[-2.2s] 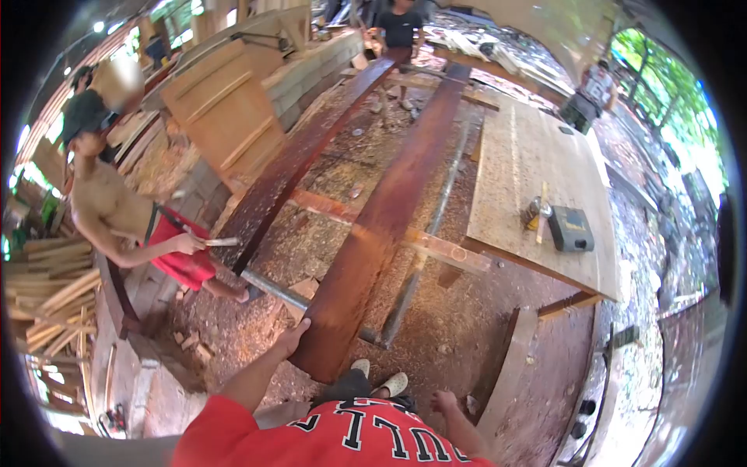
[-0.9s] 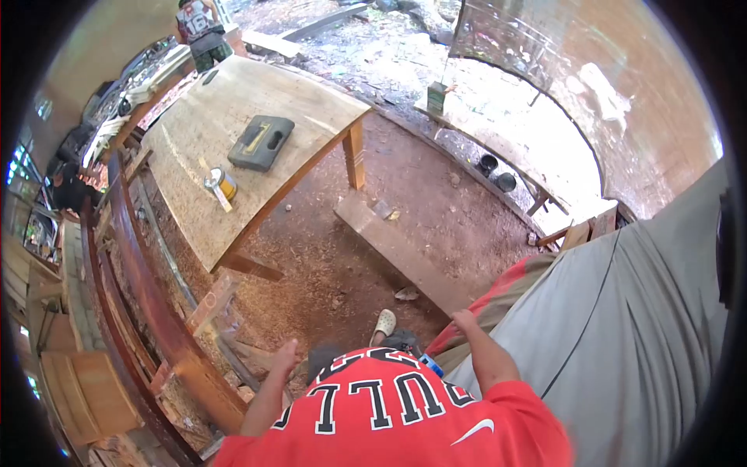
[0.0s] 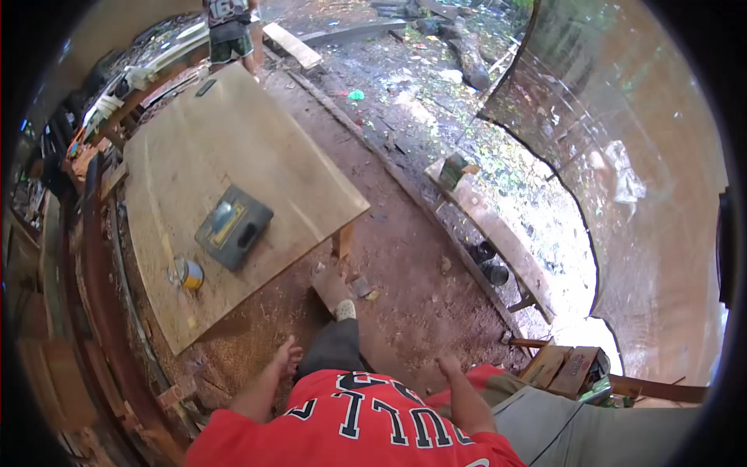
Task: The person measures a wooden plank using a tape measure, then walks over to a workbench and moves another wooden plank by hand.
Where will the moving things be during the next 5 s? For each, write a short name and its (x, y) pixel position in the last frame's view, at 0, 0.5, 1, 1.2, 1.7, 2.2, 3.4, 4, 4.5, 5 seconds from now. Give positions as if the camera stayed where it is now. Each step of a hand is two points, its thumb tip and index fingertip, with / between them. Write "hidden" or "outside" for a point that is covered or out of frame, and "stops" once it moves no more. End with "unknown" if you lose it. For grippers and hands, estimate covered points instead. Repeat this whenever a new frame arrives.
left hand: (294, 341)/(305, 351) (308, 361)/(310, 369) (333, 379)/(330, 382) (339, 384)/(336, 386) (350, 388)/(346, 389) (352, 390)/(347, 391) (358, 387)/(353, 388) stops
right hand: (436, 361)/(438, 362) (431, 335)/(434, 334) (452, 321)/(451, 322) (444, 318)/(443, 319) (464, 331)/(466, 332) (456, 332)/(457, 335) (460, 331)/(461, 333) stops

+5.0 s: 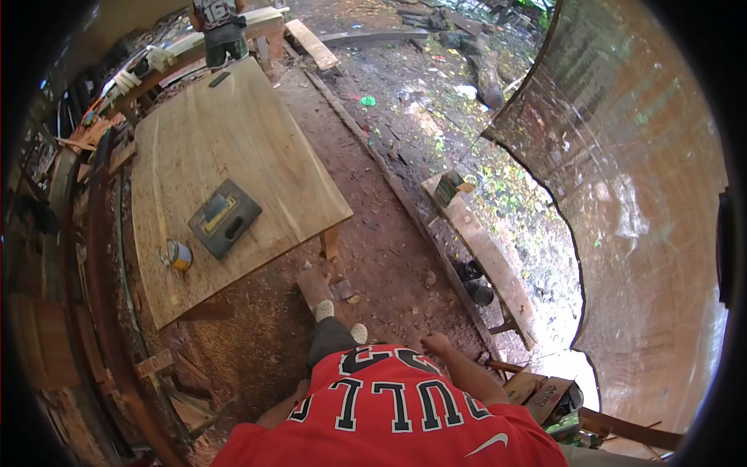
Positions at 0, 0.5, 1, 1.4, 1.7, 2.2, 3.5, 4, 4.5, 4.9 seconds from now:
left hand: (323, 384)/(316, 382) (320, 385)/(314, 382) (321, 385)/(316, 381) (321, 386)/(315, 382) (321, 387)/(316, 383) (321, 387)/(317, 385) (291, 345)/(290, 352) (292, 335)/(291, 340) (293, 341)/(291, 345) (294, 338)/(293, 346)
right hand: (422, 342)/(423, 345) (420, 343)/(422, 347) (419, 342)/(421, 343) (421, 344)/(422, 346) (419, 343)/(420, 344) (420, 342)/(421, 343) (416, 344)/(417, 349) (416, 348)/(416, 347) (411, 352)/(413, 355) (410, 351)/(410, 351)

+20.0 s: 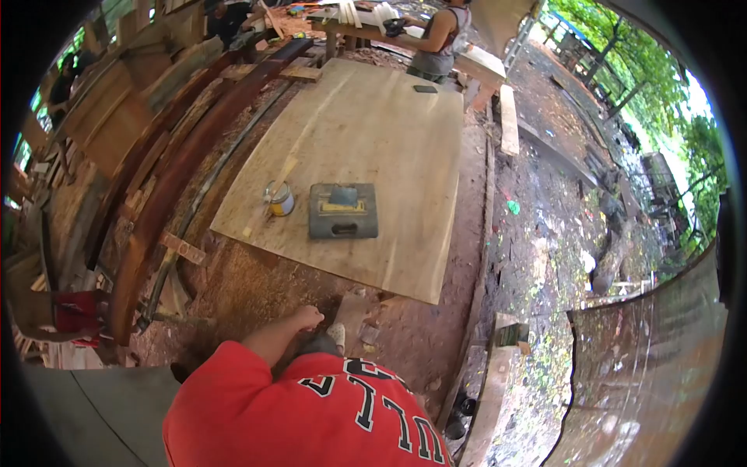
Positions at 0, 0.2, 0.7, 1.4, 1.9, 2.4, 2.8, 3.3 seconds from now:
left hand: (322, 317)/(316, 326) (315, 319)/(310, 329) (328, 371)/(328, 377) (351, 370)/(349, 375) (346, 386)/(344, 384) (357, 392)/(352, 392) (362, 388)/(357, 390) (359, 386)/(357, 386)
right hand: (400, 399)/(400, 396) (409, 389)/(409, 386) (441, 355)/(439, 355) (453, 379)/(452, 383) (455, 374)/(454, 379) stops

